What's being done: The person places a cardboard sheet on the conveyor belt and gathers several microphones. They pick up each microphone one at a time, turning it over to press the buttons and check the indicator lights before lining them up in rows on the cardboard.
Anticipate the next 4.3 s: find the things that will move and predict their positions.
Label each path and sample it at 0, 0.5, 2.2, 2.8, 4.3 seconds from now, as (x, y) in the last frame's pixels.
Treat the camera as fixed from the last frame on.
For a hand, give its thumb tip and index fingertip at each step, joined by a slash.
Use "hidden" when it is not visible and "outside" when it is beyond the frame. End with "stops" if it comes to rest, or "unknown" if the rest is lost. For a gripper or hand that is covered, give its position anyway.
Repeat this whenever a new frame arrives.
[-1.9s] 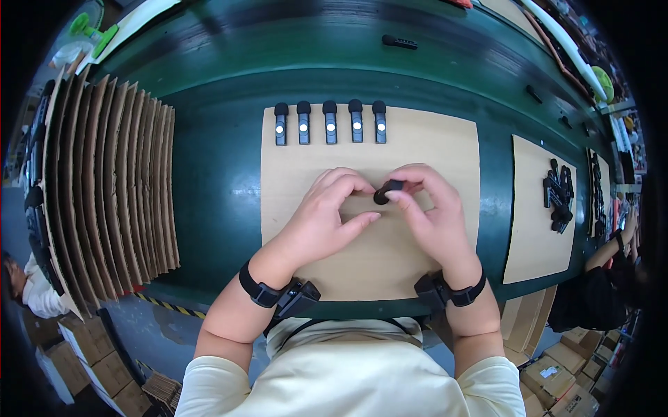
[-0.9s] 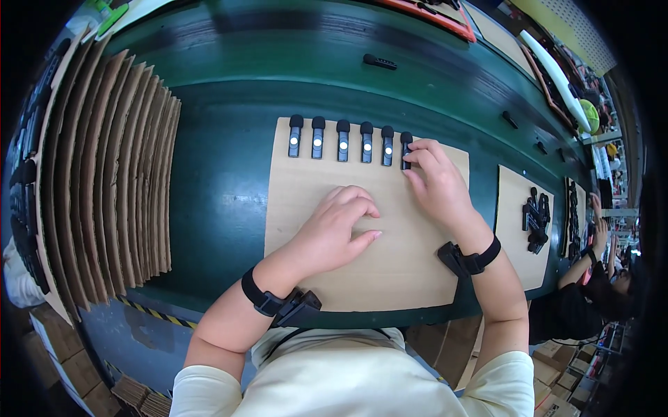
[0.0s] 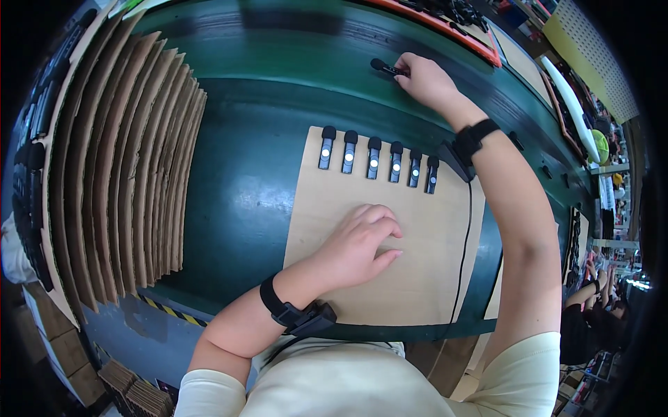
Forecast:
black clip-on microphone: (389, 69) (428, 224) (416, 257) (420, 253) (448, 180)
left hand: (393, 253)/(395, 237) (394, 229)/(392, 203) (397, 261)/(404, 242) (390, 258)/(400, 240) (391, 263)/(396, 244)
right hand: (397, 78)/(397, 66) (432, 226)/(430, 209) (404, 263)/(414, 247) (405, 259)/(415, 246) (455, 177)/(460, 164)

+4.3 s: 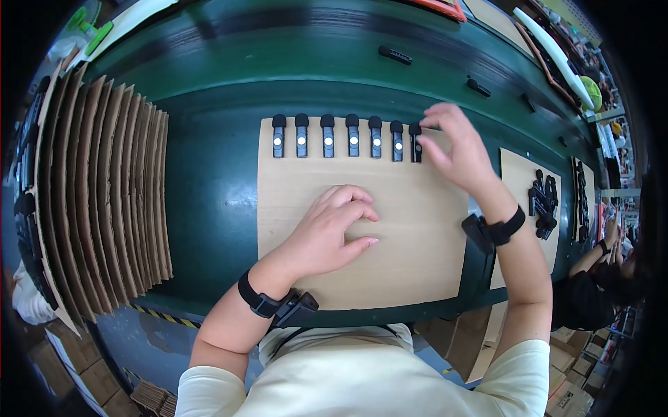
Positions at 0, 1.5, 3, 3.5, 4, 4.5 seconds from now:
black clip-on microphone: (395, 54) (376, 204) (375, 229) (381, 231) (432, 183) (435, 146)
left hand: (370, 241)/(371, 221) (353, 207)/(354, 186) (365, 237)/(372, 219) (359, 239)/(377, 221) (362, 232)/(370, 213) (366, 237)/(369, 220)
right hand: (427, 139)/(429, 124) (398, 208)/(392, 195) (381, 239)/(384, 219) (382, 213)/(375, 201) (436, 176)/(434, 161) (437, 132)/(434, 127)

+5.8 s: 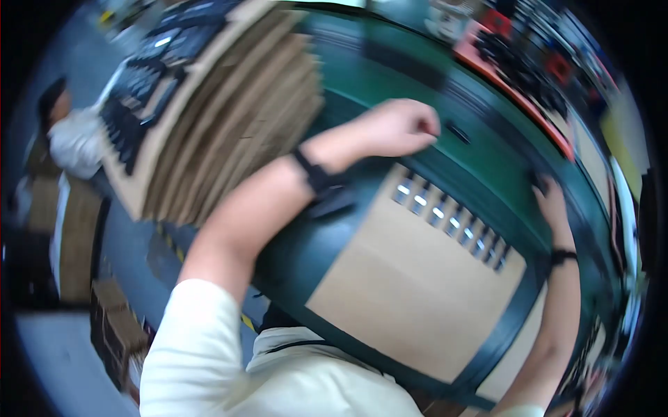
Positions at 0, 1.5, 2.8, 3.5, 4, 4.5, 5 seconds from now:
black clip-on microphone: (457, 131) (422, 207) (400, 326) (409, 289) (420, 299) (432, 305) (418, 295)
black clip-on microphone: (539, 181) (504, 329) (470, 391) (481, 310) (467, 305) (473, 312) (522, 284)
left hand: (431, 143)/(433, 137) (412, 222)/(417, 204) (395, 342)/(409, 327) (416, 305)/(429, 282) (416, 300)/(433, 290) (429, 307)/(448, 298) (423, 299)/(435, 286)
right hand: (537, 190)/(543, 177) (524, 312)/(525, 290) (441, 357)/(457, 347) (446, 319)/(459, 306) (449, 317)/(460, 302) (445, 318)/(458, 306) (509, 299)/(518, 289)

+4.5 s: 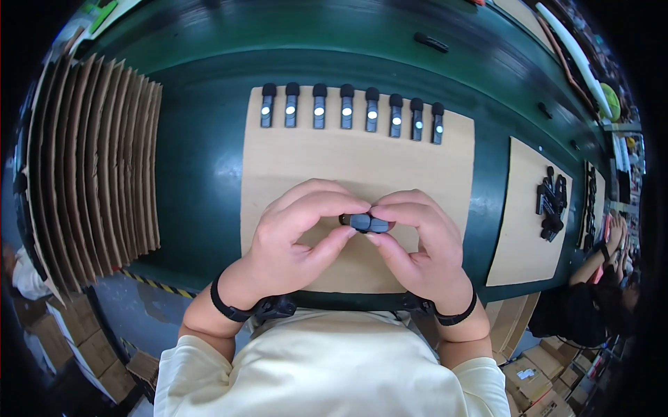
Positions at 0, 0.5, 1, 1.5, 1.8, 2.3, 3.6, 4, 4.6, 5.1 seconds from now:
black clip-on microphone: (357, 221) (349, 211) (346, 215) (339, 212) (281, 176) (265, 175) (265, 166) (265, 156) stops
black clip-on microphone: (379, 224) (466, 144) (457, 135) (455, 128) stops
black clip-on microphone: (431, 42) (431, 42) (431, 42) (431, 42) (431, 42) (431, 42) (431, 42) (431, 42) (431, 42) (248, 21)
black clip-on microphone: (545, 111) (545, 111) (545, 111) (545, 111) (545, 111) (545, 111) (545, 111) (545, 111) (545, 111) (479, 65)
left hand: (347, 228)/(359, 208) (348, 216)/(354, 194) (344, 219)/(350, 199) (335, 217)/(342, 195) (271, 188)/(272, 175) (262, 204)/(263, 194) (261, 195)/(266, 182) (262, 187)/(267, 175) (240, 48)/(241, 36) (246, 27)/(248, 15)
right hand: (377, 232)/(379, 212) (465, 166)/(469, 150) (457, 165)/(458, 150) (464, 170)/(469, 154) (472, 178)/(476, 166) (474, 174)/(475, 164) (437, 241)/(435, 204) unknown

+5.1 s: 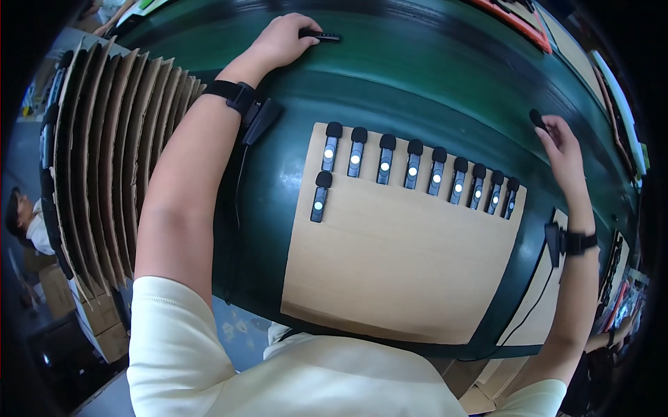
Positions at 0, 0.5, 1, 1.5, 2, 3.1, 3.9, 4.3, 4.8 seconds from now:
black clip-on microphone: (319, 35) (332, 97) (357, 256) (370, 269) (371, 273) (388, 282) (395, 284) (376, 259) (344, 213)
black clip-on microphone: (541, 122) (478, 270) (435, 279) (438, 284) (436, 287) (409, 288) (411, 288) (396, 251) (378, 221)
left hand: (312, 36)/(315, 23) (324, 117)/(324, 89) (359, 273)/(363, 249) (366, 282)/(370, 260) (366, 285)/(370, 266) (377, 287)/(388, 274) (383, 288)/(396, 274) (368, 265)/(375, 253) (338, 246)/(341, 235)
right hand: (537, 134)/(538, 123) (463, 287)/(478, 262) (420, 286)/(435, 269) (421, 290)/(436, 274) (419, 293)/(432, 277) (408, 295)/(409, 281) (403, 291)/(412, 275) (400, 262)/(406, 245) (387, 248)/(384, 236)

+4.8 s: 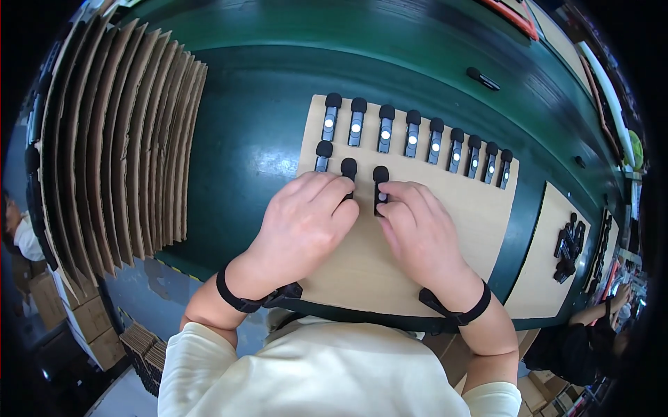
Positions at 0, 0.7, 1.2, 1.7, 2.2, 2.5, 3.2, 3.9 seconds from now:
black clip-on microphone: (348, 181) (349, 170) stops
black clip-on microphone: (381, 191) (380, 179) (381, 173) stops
black clip-on microphone: (482, 78) (482, 78) (482, 78) (435, 54) (425, 85) (426, 221) (428, 246) (416, 254)
left hand: (341, 217)/(345, 205) (343, 202)/(351, 195) (356, 253)/(373, 233) (351, 276)/(386, 239) (351, 272)/(383, 234) (374, 238)/(381, 191) (393, 252)/(404, 227) (393, 262)/(403, 241)
right hand: (389, 220)/(387, 206) (386, 210)/(383, 195) (426, 174)/(429, 154) (451, 62)/(452, 47) (451, 107)/(448, 89) (442, 237)/(445, 212) (422, 259)/(429, 233) (414, 265)/(423, 239)

